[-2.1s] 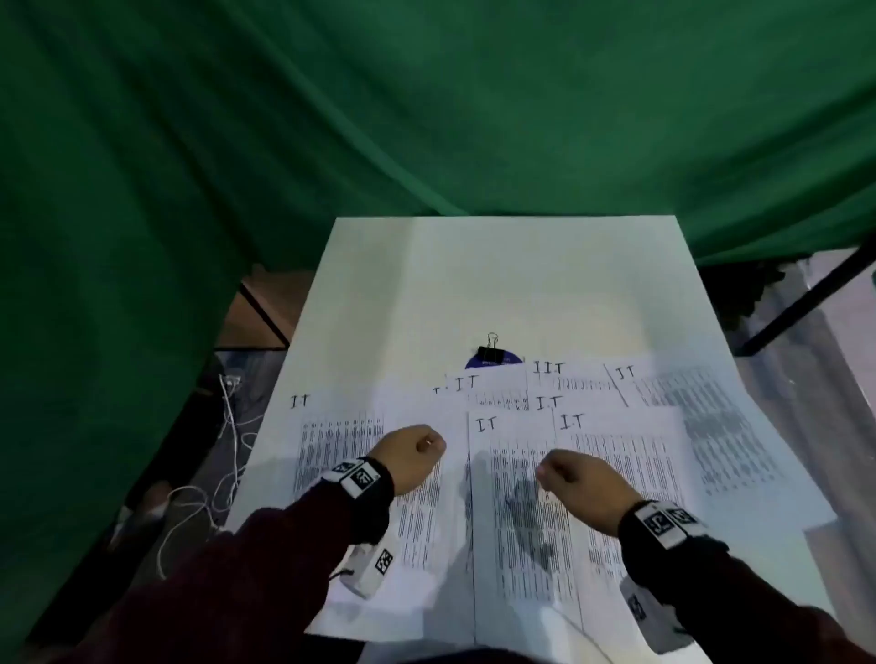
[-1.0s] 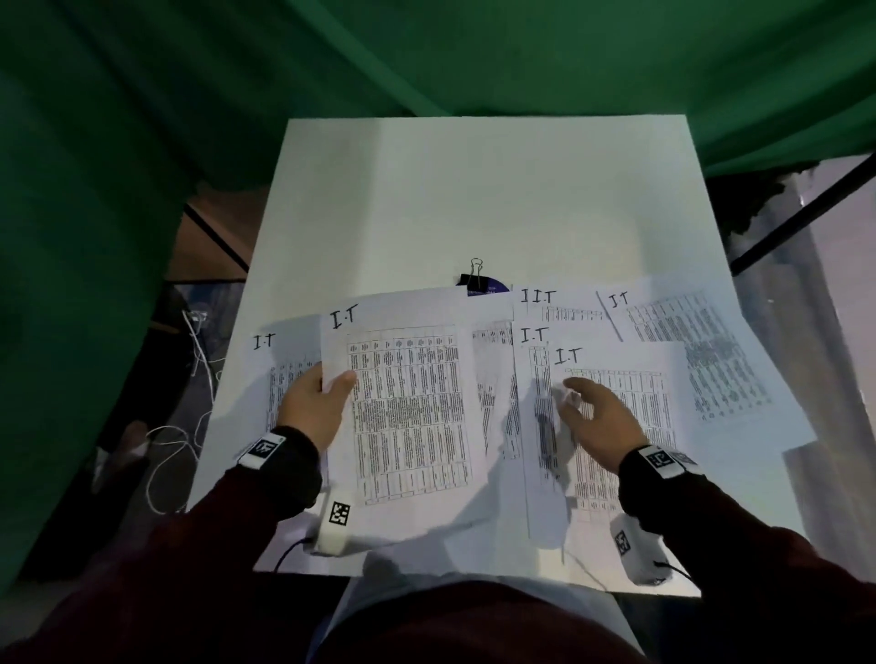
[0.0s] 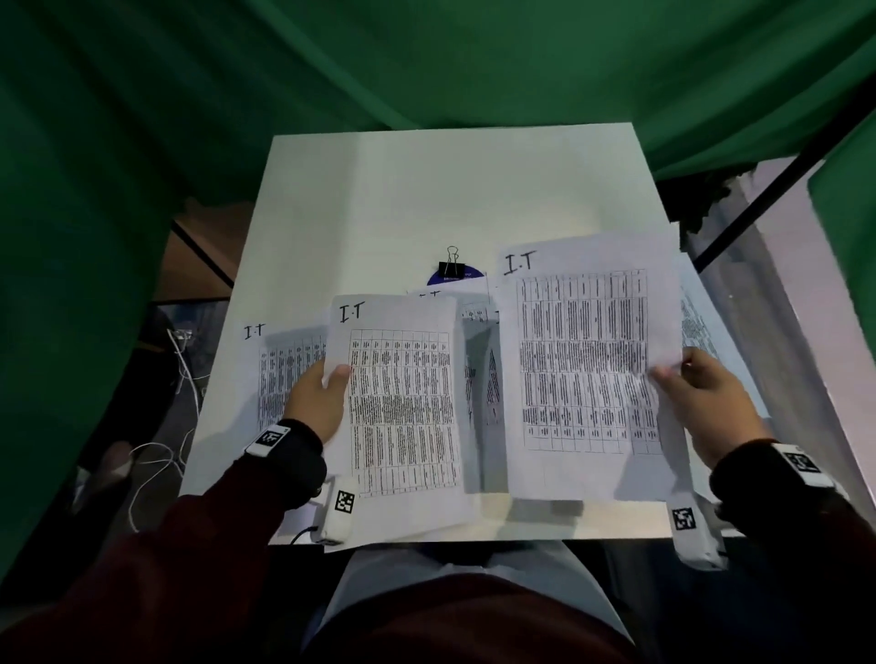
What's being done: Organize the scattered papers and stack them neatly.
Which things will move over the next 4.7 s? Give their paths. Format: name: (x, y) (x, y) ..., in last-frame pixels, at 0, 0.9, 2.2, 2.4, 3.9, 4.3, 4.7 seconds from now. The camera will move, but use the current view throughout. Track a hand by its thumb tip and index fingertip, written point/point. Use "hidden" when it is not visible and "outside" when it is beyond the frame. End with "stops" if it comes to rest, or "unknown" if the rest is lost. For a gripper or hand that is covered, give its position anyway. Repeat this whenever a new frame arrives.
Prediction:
stack of printed papers: (404, 415) (434, 401) (411, 385) (427, 379) (400, 368) (403, 366) (471, 372)
printed sheet marked IT: (589, 364) (434, 394) (412, 378) (426, 368) hidden hidden hidden
printed sheet marked IT: (705, 335) (705, 335) (653, 324) (649, 256) (399, 363) (401, 362) (407, 312)
printed sheet marked IT: (531, 386) (531, 386) (531, 386) (531, 386) (546, 374) (565, 315) (487, 358)
left hand: (343, 363)/(331, 356) (385, 384)/(363, 374) (364, 382)/(340, 377) (378, 377)/(364, 367) (360, 371)/(346, 372) (367, 369)/(357, 365) (426, 374)/(428, 368)
right hand: (654, 372)/(654, 369) (583, 402)/(618, 399) (693, 392)/(699, 384) (669, 364)/(669, 350) (602, 406)/(608, 408) (618, 360)/(617, 352) (526, 401)/(531, 391)

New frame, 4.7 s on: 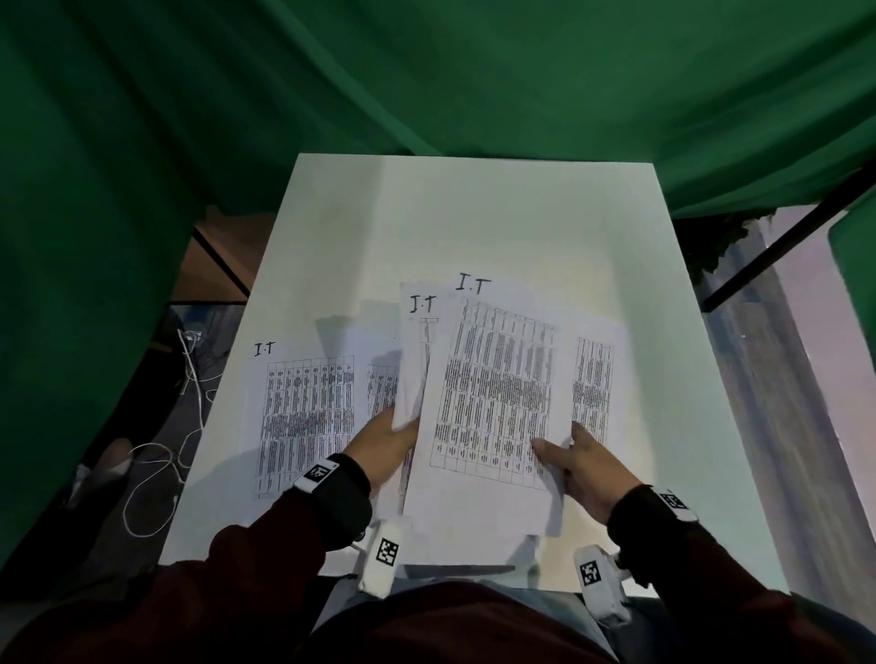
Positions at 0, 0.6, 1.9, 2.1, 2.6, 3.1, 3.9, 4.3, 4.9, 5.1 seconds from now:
stack of printed papers: (479, 418) (524, 437) (502, 425) (477, 430) (481, 434) (495, 441) (498, 426) (462, 422) (477, 431) (481, 433)
printed sheet marked IT: (495, 397) (526, 424) (529, 390) hidden hidden hidden hidden hidden hidden hidden
printed sheet marked IT: (307, 424) (299, 428) (430, 413) (459, 424) (472, 430) (488, 434) (491, 419) hidden hidden hidden
printed sheet marked IT: (382, 390) (382, 390) (382, 390) (382, 390) (382, 390) (346, 435) (316, 357) (419, 410) (450, 423) (452, 422)
printed sheet marked IT: hidden hidden hidden hidden hidden hidden hidden (313, 416) (313, 416) (321, 438)
left hand: (434, 413)/(435, 405) (344, 434)/(306, 432) (381, 409)/(378, 397) (418, 418)/(383, 403) (415, 420)/(409, 408) (325, 444)/(295, 422) (284, 379)/(289, 395) (401, 421)/(378, 412) (327, 413)/(305, 408) (340, 437)/(297, 425)
right hand: (532, 446)/(538, 434) (558, 464)/(563, 458) (524, 438)/(527, 435) (525, 450)/(514, 438) (529, 444)/(528, 433) (546, 448)/(544, 438) (541, 438)/(539, 429) (516, 429)/(505, 424) (528, 430)/(522, 418) (532, 431)/(526, 420)

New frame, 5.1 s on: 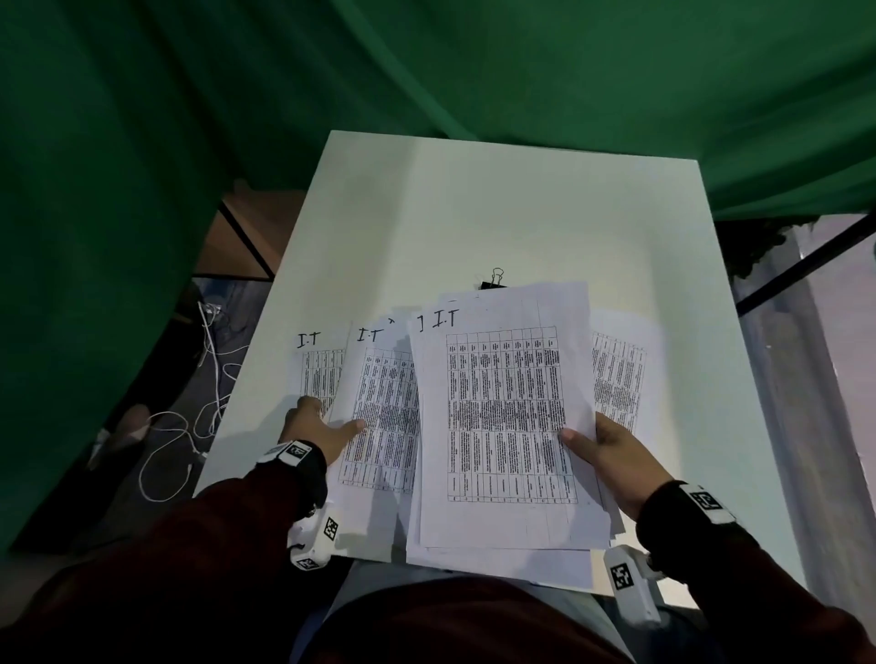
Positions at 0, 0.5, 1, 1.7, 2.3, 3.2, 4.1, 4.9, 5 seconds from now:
stack of printed papers: (509, 427) (518, 432) (521, 440) (519, 430) (487, 437) (424, 424) (460, 399) (439, 410) (439, 410)
printed sheet marked IT: (376, 424) (381, 419) (365, 417) (373, 347) (508, 434) (465, 388) (463, 327) hidden hidden
printed sheet marked IT: (624, 381) (624, 381) (624, 381) (624, 381) (624, 381) (612, 394) (520, 360) (449, 382) (446, 383)
printed sheet marked IT: hidden hidden hidden hidden hidden hidden (616, 370) (592, 404) (590, 404)
left hand: (363, 421)/(320, 405) (338, 438)/(317, 425) (336, 435)/(297, 420) (290, 348)/(288, 335) (432, 423)/(424, 405) (381, 409)/(371, 399) (424, 372)/(415, 361) (382, 399)/(380, 381) (381, 400)/(378, 381)
right hand: (562, 429)/(556, 418) (572, 434)/(567, 422) (574, 439)/(569, 430) (567, 432)/(562, 426) (546, 429)/(534, 435) (648, 452)/(660, 464) (567, 417)/(564, 406) (618, 458)/(667, 424) (612, 457)/(661, 438)

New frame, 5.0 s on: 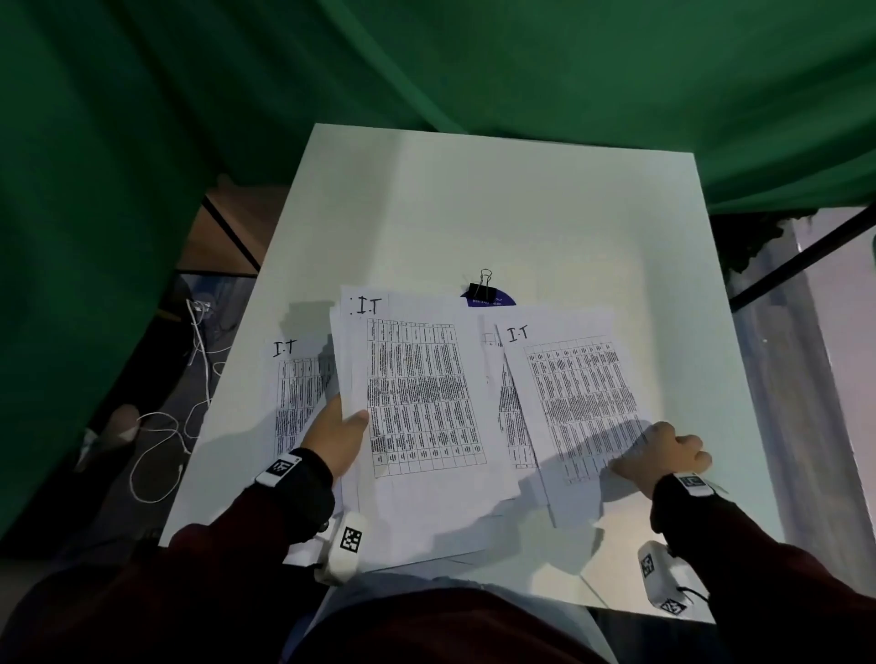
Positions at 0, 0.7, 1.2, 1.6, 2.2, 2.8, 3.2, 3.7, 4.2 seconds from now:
stack of printed papers: (424, 419) (415, 411) (453, 412) (486, 438) (522, 460) (518, 462) (517, 464) (517, 461) (481, 420)
printed sheet marked IT: (424, 400) (412, 393) (392, 372) hidden hidden hidden hidden hidden hidden
printed sheet marked IT: (580, 408) (603, 394) (492, 400) (494, 438) (531, 453) (526, 457) (525, 460) (525, 457) hidden
printed sheet marked IT: hidden hidden (339, 398) (339, 398) (344, 406) (338, 409) (339, 404) (262, 304) (468, 412)
left hand: (364, 410)/(361, 389) (354, 404)/(352, 387) (398, 393)/(394, 372) (425, 419)/(427, 395) (358, 448)/(331, 419) (345, 423)/(340, 422) (350, 405)/(340, 432) (199, 302)/(219, 312) (404, 392)/(393, 390)
right hand: (601, 464)/(651, 444) (636, 455)/(639, 443) (535, 448)/(535, 432) (533, 441)/(536, 430) (578, 468)/(571, 451) (571, 466)/(565, 448) (571, 469)/(564, 450) (570, 465)/(564, 448) (537, 426)/(523, 403)

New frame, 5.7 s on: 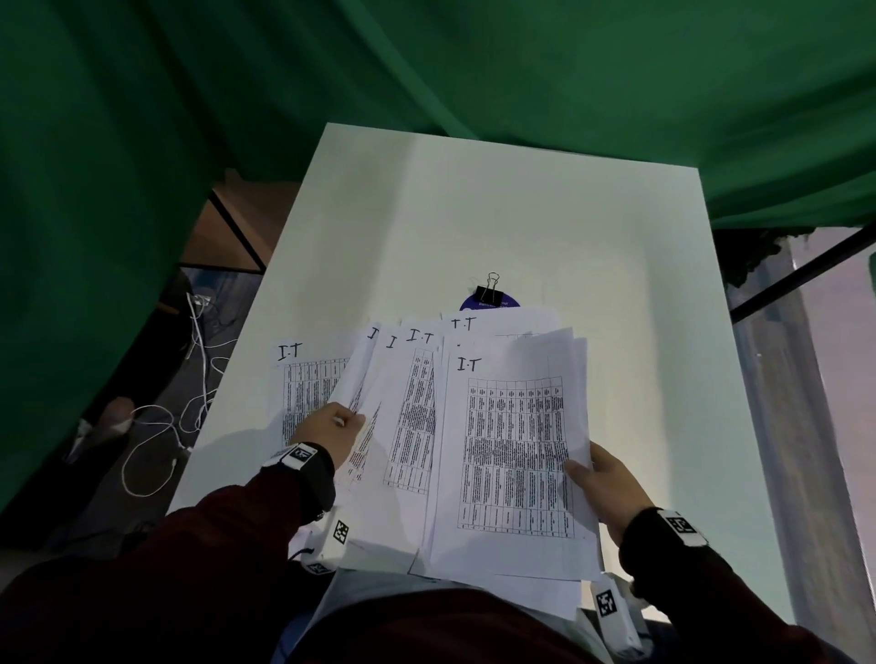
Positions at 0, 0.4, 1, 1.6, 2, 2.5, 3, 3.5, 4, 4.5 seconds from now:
stack of printed papers: (513, 463) (511, 462) (510, 455) (494, 435) (490, 460) (505, 468) (509, 468) (499, 424) (482, 428) (432, 432)
printed sheet marked IT: (353, 397) (352, 385) (322, 314) (491, 433) (492, 455) (504, 463) (511, 462) (548, 394) hidden hidden
printed sheet marked IT: hidden hidden (350, 413) (350, 413) (350, 413) (353, 408) (286, 322) (446, 388) (479, 419) (436, 426)
printed sheet marked IT: (502, 323) (502, 323) (502, 323) (502, 323) (502, 323) (502, 323) (502, 323) (516, 349) (529, 371) (539, 390)
left hand: (362, 417)/(353, 423) (377, 417)/(362, 397) (266, 261)/(282, 258) (431, 406)/(404, 394) (432, 420)/(424, 415) (346, 421)/(328, 410) (237, 298)/(230, 300) (385, 374)/(377, 364) (422, 407)/(395, 386) (376, 413)/(364, 385)
right hand: (567, 464)/(558, 445) (569, 461)/(558, 444) (566, 455)/(556, 435) (553, 439)/(537, 422) (553, 462)/(540, 444) (570, 482)/(556, 467) (574, 479)/(558, 464) (561, 441)/(548, 415) (548, 444)/(533, 415) (530, 447)/(540, 435)

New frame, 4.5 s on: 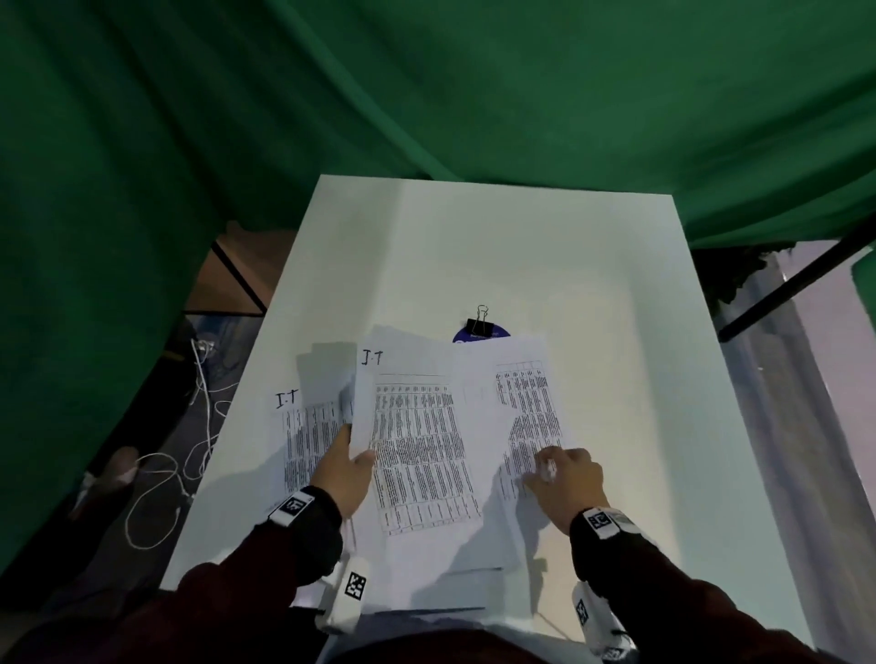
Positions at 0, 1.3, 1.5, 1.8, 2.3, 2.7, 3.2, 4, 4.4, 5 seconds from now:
stack of printed papers: (428, 465) (411, 462) (410, 458) (419, 446) (453, 445) (481, 447) (492, 385) (497, 388) (495, 384) (557, 458)
printed sheet marked IT: (426, 459) (408, 452) (405, 447) (416, 435) (360, 378) hidden hidden hidden hidden hidden
printed sheet marked IT: (527, 418) (547, 423) (563, 385) (606, 347) (463, 426) (483, 438) (493, 388) (494, 394) (493, 388) (557, 458)
left hand: (373, 450)/(361, 422) (351, 447)/(342, 425) (353, 445)/(343, 424) (374, 436)/(369, 413) (394, 437)/(394, 404) (403, 404)/(399, 386) (419, 395)/(405, 365) (430, 401)/(412, 361) (425, 403)/(421, 387) (392, 480)/(352, 443)
right hand: (528, 476)/(537, 462) (585, 489)/(615, 450) (630, 449)/(633, 446) (631, 428)/(634, 412) (531, 436)/(537, 432) (533, 428)/(529, 410) (538, 416)/(546, 394) (537, 428)/(535, 402) (531, 427)/(526, 405) (605, 473)/(595, 461)

